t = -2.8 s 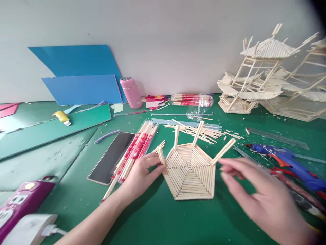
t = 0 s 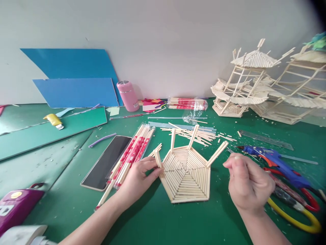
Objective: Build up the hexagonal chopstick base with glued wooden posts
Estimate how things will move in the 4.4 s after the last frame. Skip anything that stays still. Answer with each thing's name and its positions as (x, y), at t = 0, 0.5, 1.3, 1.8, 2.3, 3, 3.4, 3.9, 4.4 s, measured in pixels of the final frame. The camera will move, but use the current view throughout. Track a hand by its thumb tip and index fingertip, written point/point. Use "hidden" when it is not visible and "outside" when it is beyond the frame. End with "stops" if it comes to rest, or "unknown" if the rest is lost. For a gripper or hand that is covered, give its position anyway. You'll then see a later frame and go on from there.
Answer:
left hand: (163, 169)/(167, 171) (163, 169)/(167, 170) (162, 169)/(162, 177) (162, 169)/(164, 173) (162, 169)/(163, 174) (161, 169)/(163, 174) (161, 168)/(163, 175) (161, 168)/(163, 175) (162, 169)/(166, 172)
right hand: (236, 161)/(228, 171) (233, 166)/(224, 173) (202, 200)/(201, 205) unknown

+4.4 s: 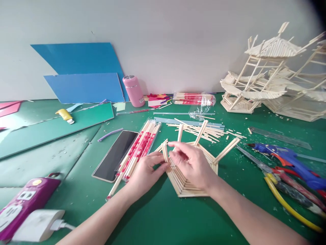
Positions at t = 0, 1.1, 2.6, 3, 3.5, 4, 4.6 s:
right hand: (173, 154)/(168, 148) (165, 158)/(162, 158) (165, 159)/(163, 162) stops

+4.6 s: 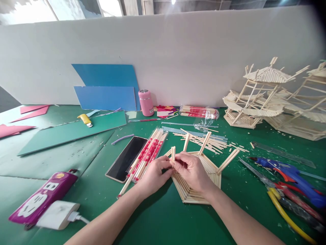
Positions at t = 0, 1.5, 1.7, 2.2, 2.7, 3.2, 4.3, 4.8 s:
hexagonal chopstick base with posts: (196, 176) (196, 176) (196, 176) (196, 176) (196, 176) (196, 176) (195, 176) (198, 169)
left hand: (175, 169)/(178, 173) (174, 169)/(179, 173) (174, 169)/(179, 173) (174, 169)/(178, 173) (175, 169)/(179, 173) (174, 170)/(179, 173) (167, 166)/(174, 160) (169, 160)/(171, 155)
right hand: (174, 162)/(171, 165) (173, 162)/(171, 165) (173, 162)/(171, 165) (173, 162)/(171, 165) (173, 162)/(171, 165) (174, 162)/(170, 165) (212, 203)/(208, 205) (205, 195)/(201, 198)

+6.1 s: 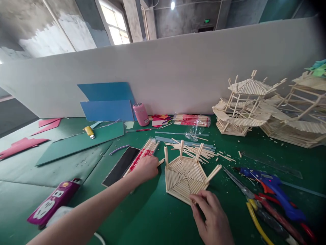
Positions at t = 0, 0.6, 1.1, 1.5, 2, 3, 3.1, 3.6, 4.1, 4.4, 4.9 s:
hexagonal chopstick base with posts: (185, 178) (184, 178) (183, 177) (185, 177) (178, 185) (174, 182) stops
small bunch of cut wooden sticks: (157, 165) (146, 200) (171, 191) (167, 181) (171, 184) (180, 190) (181, 191) (180, 193) (176, 185) stops
left hand: (158, 167)/(158, 163) (155, 188)/(155, 197) (175, 189)/(173, 206) (171, 182)/(170, 195) unknown
right hand: (195, 205)/(190, 196) (190, 211)/(184, 202) (193, 199)/(189, 193) (200, 199)/(193, 195) (196, 206)/(189, 207) (184, 177)/(188, 191) (184, 179)/(189, 193) (184, 180)/(185, 192) (180, 174)/(177, 182) (178, 176)/(179, 189) (178, 177)/(175, 186)

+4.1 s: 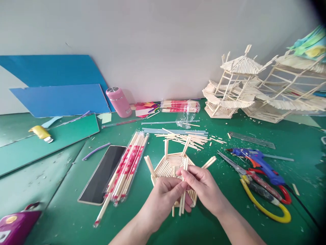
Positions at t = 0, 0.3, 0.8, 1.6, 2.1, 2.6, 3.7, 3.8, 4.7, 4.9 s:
small bunch of cut wooden sticks: (183, 187) (182, 188) (182, 189) (184, 190) (192, 196) (190, 190) (182, 189) stops
left hand: (189, 179)/(195, 204) (188, 181)/(193, 203) (187, 182)/(193, 204) (184, 184)/(191, 195) (181, 204)/(180, 200) (185, 178)/(185, 188) (188, 182)/(190, 194) (188, 182)/(190, 196) (186, 182)/(191, 192) (186, 182)/(190, 190)
right hand: (183, 172)/(179, 180) (181, 174)/(183, 187) (181, 174)/(178, 185) (183, 174)/(180, 183) (190, 182)/(187, 194) (191, 175)/(193, 190) (183, 176)/(187, 192) (182, 176)/(187, 192) (182, 173)/(176, 176) (183, 173)/(176, 175)

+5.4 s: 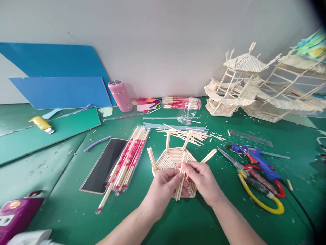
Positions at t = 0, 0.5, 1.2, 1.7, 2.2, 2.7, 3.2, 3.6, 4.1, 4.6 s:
left hand: (187, 173)/(189, 183) (181, 168)/(184, 177) (187, 172)/(183, 190) (186, 172)/(191, 184) (186, 171)/(191, 185) (185, 173)/(192, 189) (186, 173)/(192, 190) (186, 173)/(193, 189) (185, 172)/(191, 187) (180, 167)/(185, 180)
right hand: (184, 165)/(180, 173) (187, 162)/(181, 169) (183, 169)/(186, 180) (183, 165)/(187, 177) (182, 167)/(188, 182) (182, 167)/(188, 183) (182, 166)/(187, 182) (182, 167)/(187, 182) (182, 167)/(183, 179) (185, 167)/(186, 179)

